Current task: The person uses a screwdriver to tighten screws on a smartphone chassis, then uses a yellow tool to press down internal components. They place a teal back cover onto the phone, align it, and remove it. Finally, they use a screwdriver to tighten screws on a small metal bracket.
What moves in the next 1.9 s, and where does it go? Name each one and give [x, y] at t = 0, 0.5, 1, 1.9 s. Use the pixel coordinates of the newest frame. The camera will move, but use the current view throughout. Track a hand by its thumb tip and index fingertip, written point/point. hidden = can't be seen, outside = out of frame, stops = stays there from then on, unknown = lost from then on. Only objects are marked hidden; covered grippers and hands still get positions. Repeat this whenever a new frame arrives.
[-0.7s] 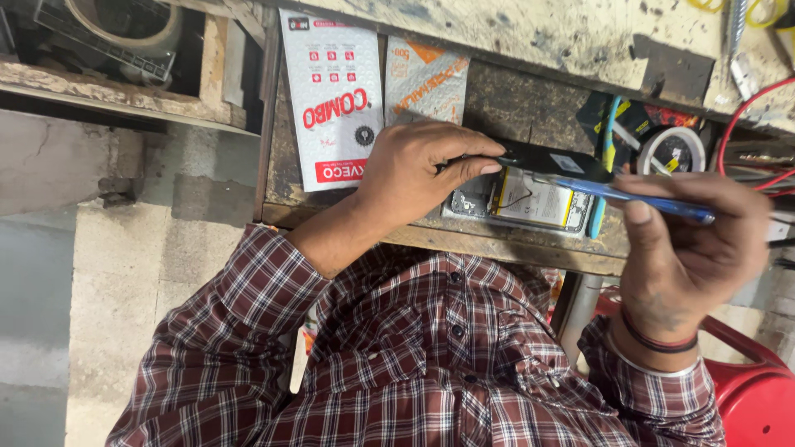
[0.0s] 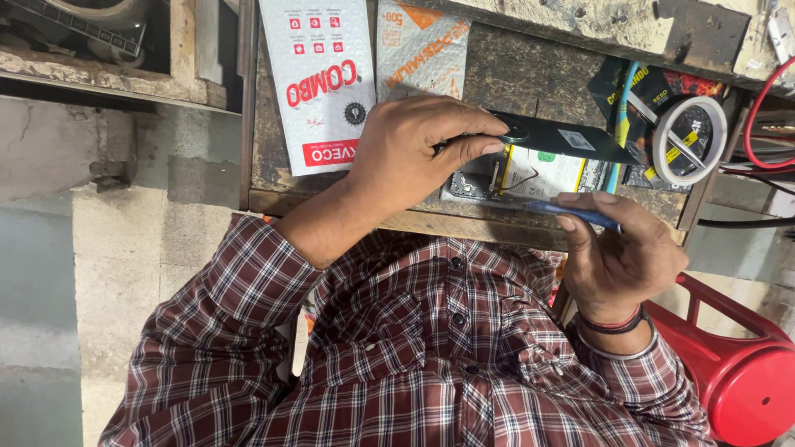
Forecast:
blue-handled hand tool: [559, 211] [553, 209] [539, 210] [524, 206]
right hand: [562, 212]/[605, 193] [556, 205]/[586, 192] [529, 213]/[554, 194] [527, 212]/[540, 191]

